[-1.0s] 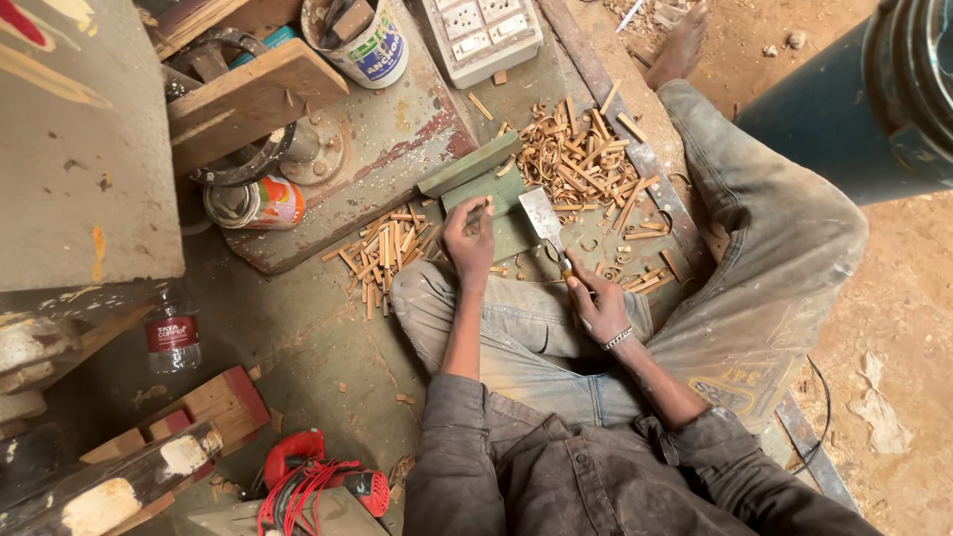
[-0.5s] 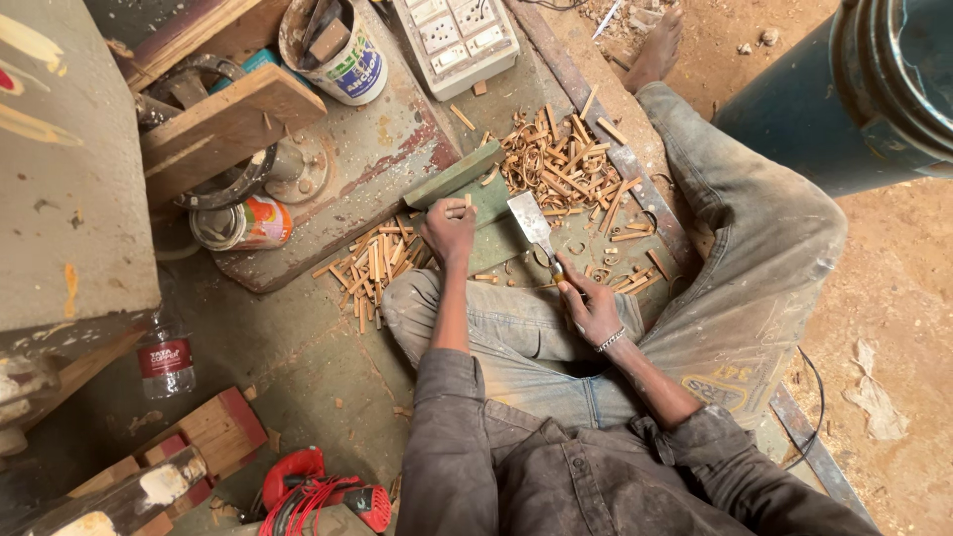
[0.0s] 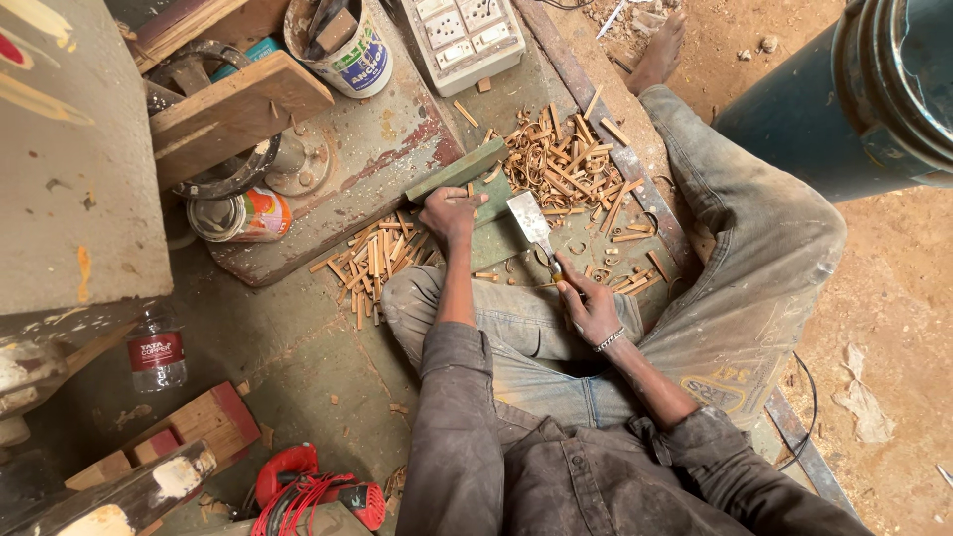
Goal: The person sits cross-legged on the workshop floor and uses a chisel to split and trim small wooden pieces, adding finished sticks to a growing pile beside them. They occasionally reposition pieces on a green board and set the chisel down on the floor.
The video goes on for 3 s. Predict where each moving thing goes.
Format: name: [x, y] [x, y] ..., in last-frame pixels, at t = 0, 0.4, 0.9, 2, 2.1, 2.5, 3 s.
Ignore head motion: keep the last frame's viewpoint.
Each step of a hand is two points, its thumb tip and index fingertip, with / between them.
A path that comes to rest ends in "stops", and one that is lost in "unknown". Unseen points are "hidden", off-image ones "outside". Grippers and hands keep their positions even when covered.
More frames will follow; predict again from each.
wide-bladed chisel: [542, 243] [534, 246] [518, 257] [497, 226] [499, 231] [545, 227] [533, 235]
left hand: [482, 194]/[466, 193] [481, 197]/[469, 205] [493, 224]/[480, 213] [497, 199]/[476, 186] [489, 194]/[474, 183] [468, 193]/[464, 188] [473, 197]/[469, 187]
right hand: [561, 285]/[559, 253] [556, 287]/[553, 256] [536, 287]/[532, 256] [503, 243]/[501, 227] [499, 234]/[499, 224] [557, 262]/[554, 233] [551, 274]/[550, 245]

